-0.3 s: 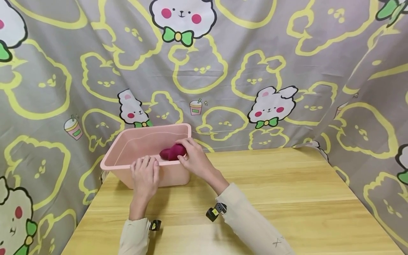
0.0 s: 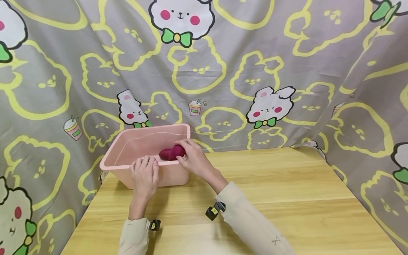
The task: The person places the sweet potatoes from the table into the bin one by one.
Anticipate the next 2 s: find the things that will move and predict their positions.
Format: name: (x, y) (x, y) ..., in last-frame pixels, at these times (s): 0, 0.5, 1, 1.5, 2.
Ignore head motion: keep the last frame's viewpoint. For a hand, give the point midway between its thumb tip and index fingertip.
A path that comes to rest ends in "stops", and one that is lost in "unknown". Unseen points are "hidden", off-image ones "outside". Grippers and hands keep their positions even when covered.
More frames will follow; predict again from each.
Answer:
right hand: (175, 150) (175, 151) (178, 152) (194, 151) unknown

